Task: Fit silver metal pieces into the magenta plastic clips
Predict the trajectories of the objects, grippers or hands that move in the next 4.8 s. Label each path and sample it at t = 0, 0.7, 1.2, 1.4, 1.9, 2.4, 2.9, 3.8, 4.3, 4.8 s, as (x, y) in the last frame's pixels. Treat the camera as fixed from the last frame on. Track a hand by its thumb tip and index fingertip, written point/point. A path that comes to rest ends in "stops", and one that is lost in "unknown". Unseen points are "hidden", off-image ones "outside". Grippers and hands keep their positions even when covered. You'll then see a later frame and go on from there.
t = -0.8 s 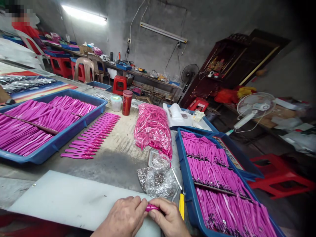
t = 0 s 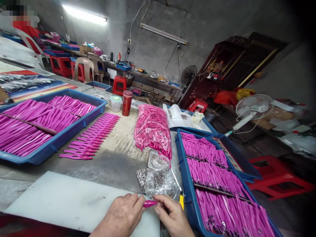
right hand: (155, 207)/(151, 201) (161, 181)/(157, 184) (159, 181)/(156, 186) (159, 182)/(156, 185) (159, 179)/(157, 184) (154, 192)/(153, 203) (152, 197)/(149, 207) (152, 196)/(149, 204) (153, 192)/(154, 200) (160, 180)/(157, 186)

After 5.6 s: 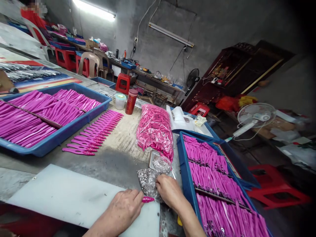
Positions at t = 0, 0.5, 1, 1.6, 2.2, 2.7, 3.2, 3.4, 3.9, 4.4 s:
right hand: (159, 182)/(157, 186) (160, 181)/(158, 184) (160, 180)/(158, 185) (161, 180)/(158, 185) (162, 180)/(158, 185) (160, 181)/(158, 186) (162, 181)/(159, 187) (162, 181)/(160, 188) (156, 196)/(159, 205) (152, 200)/(151, 210)

